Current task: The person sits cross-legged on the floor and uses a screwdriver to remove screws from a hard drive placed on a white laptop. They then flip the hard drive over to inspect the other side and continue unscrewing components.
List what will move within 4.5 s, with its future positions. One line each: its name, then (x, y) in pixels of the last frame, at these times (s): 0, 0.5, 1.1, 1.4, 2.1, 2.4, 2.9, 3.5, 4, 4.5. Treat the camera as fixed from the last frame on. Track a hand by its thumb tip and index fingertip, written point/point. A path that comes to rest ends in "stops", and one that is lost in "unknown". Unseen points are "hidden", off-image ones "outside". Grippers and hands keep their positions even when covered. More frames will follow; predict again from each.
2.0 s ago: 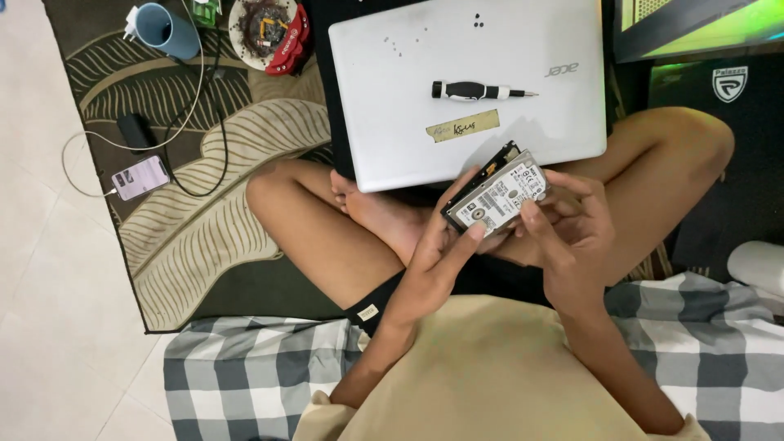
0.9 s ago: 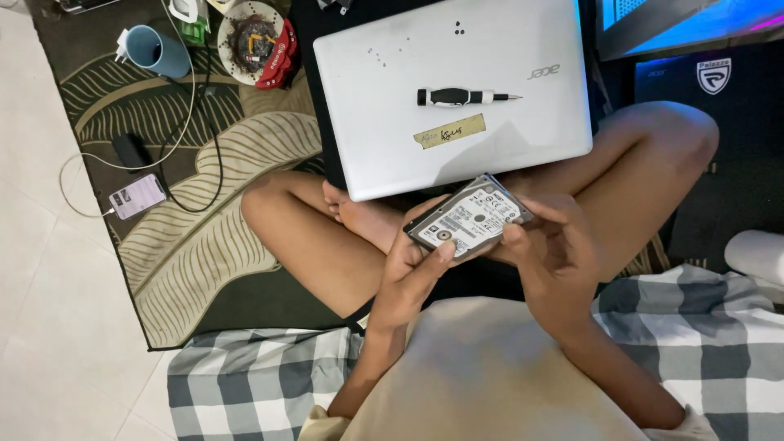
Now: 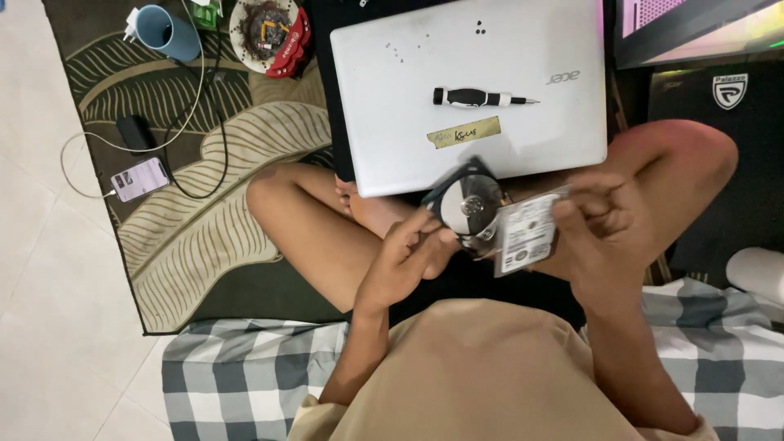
hard drive body with black casing: (467, 205) (483, 200) (483, 203) (484, 201) (480, 202) (477, 212) (474, 224) (461, 202) (451, 194) (437, 220)
silver hard drive cover with white label: (528, 232) (490, 219) (489, 215) (490, 213) (484, 210) (478, 218) (476, 228) (464, 206) (452, 198) (439, 223)
left hand: (449, 232)/(458, 203) (451, 223)/(469, 190) (466, 222)/(473, 186) (468, 221)/(475, 184) (462, 216)/(473, 185) (453, 222)/(467, 199) (448, 213)/(462, 199) (428, 195)/(450, 192) (449, 220)/(453, 197) (419, 208)/(428, 205)
right hand: (558, 203)/(570, 183) (517, 191)/(532, 181) (517, 179)/(524, 178) (520, 177)/(524, 180) (512, 175)/(515, 176) (508, 188)/(511, 194) (498, 203)/(499, 197) (505, 210)/(497, 245) (487, 216)/(486, 238) (469, 235)/(458, 250)

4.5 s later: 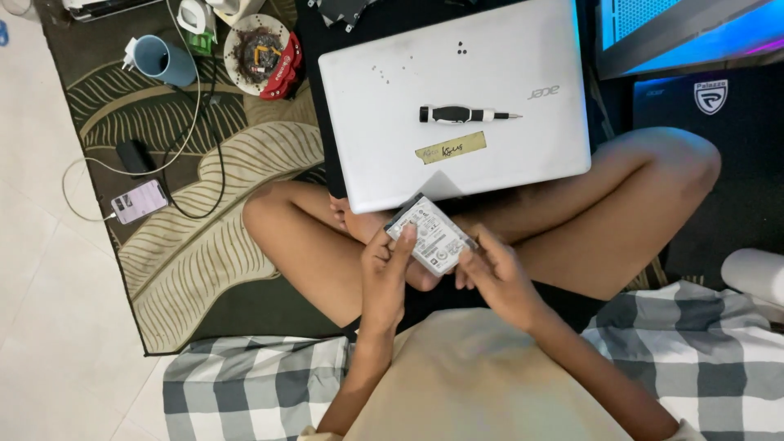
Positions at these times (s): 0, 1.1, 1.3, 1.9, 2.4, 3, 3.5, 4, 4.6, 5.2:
hard drive body with black casing: (430, 234) (456, 222) (452, 220) (455, 220) (456, 220) (451, 213) (392, 155) (397, 139) (403, 136) (406, 137)
silver hard drive cover with white label: (432, 236) (459, 225) (454, 222) (457, 223) (458, 224) (454, 215) (393, 158) (399, 141) (405, 139) (409, 140)
black and white screwdriver: (466, 115) (466, 115) (466, 115) (466, 115) (466, 115) (466, 115) (466, 115) (494, 62) (445, 31) (489, 83)
left hand: (411, 223)/(421, 219) (435, 224)/(458, 218) (420, 217)/(442, 214) (422, 218)/(445, 208) (427, 229)/(450, 223) (433, 222)/(430, 211) (391, 165)/(365, 150) (400, 149)/(362, 125) (401, 139)/(362, 123) (421, 139)/(417, 111)
right hand: (462, 247)/(452, 262) (497, 250)/(459, 276) (515, 247)/(468, 271) (537, 239)/(496, 257) (520, 238)/(503, 254) (496, 234)/(484, 238) (467, 127)/(474, 90) (481, 77)/(544, 3) (431, 44)/(471, 3) (478, 88)/(529, 35)

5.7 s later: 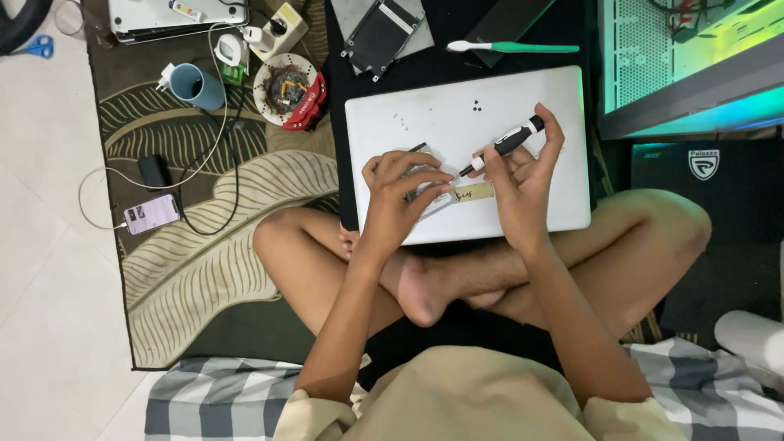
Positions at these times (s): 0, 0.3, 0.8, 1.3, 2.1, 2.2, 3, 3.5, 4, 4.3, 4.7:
silver hard drive cover with white label: (430, 186) (427, 185) (428, 186) (427, 187) (424, 188) (421, 184) (417, 184) stops
black and white screwdriver: (505, 143) (503, 146) (503, 150) (501, 155) (504, 151) (504, 152) (436, 191) (459, 184) (450, 184) (457, 180) (443, 191)
left hand: (450, 186)/(451, 179) (448, 184)/(445, 178) (450, 183)/(447, 178) (447, 182)/(443, 174) (445, 182)/(435, 158) (417, 171)/(415, 152) (419, 187)/(405, 155) (430, 205)/(420, 189) (426, 202)/(421, 196) (424, 201)/(418, 180) (418, 190)/(413, 172)
right hand: (491, 150)/(538, 107) (491, 151)/(542, 108) (487, 157)/(544, 115) (487, 162)/(540, 127) (489, 159)/(543, 122) (492, 161)/(553, 121) (447, 200)/(455, 169) (455, 188)/(497, 151) (458, 193)/(489, 161) (458, 192)/(490, 158) (452, 201)/(469, 170)

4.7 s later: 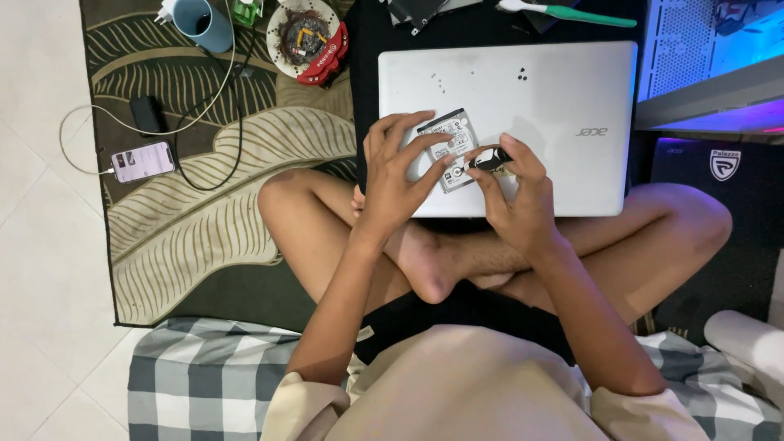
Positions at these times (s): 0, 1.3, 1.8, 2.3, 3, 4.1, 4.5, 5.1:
black and white screwdriver: (488, 159) (478, 165) (476, 169) (471, 167) (467, 163) (468, 170) stops
right hand: (486, 174)/(515, 141) (469, 171)/(492, 144) (460, 180)/(483, 149) (453, 179)/(472, 141) (457, 173)/(467, 135) (455, 178)/(474, 146) (452, 183)/(472, 145) (460, 175)/(465, 154)

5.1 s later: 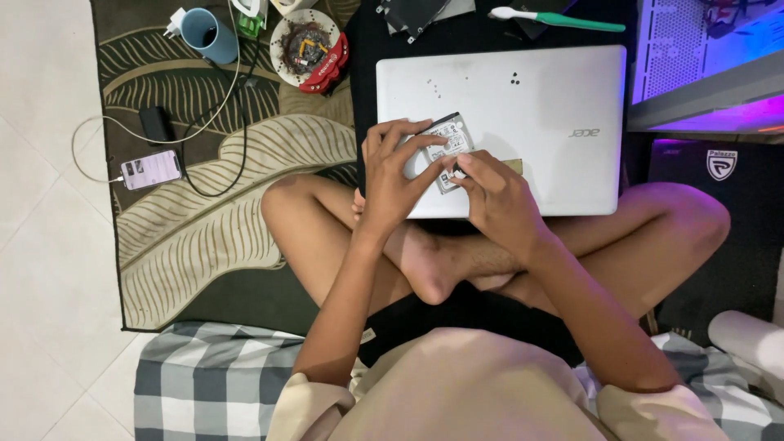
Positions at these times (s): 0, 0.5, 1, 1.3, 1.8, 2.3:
black and white screwdriver: (459, 170) (471, 167) (542, 130) (516, 96) (483, 78) (528, 113)
left hand: (450, 161)/(447, 143) (451, 159)/(446, 143) (450, 160)/(445, 144) (455, 163)/(445, 143) (470, 202)/(445, 114) (458, 180)/(437, 120)
right hand: (456, 175)/(459, 154) (463, 175)/(479, 149) (537, 110)/(553, 79) (504, 97)/(506, 65) (476, 82)/(478, 77) (500, 110)/(500, 111)

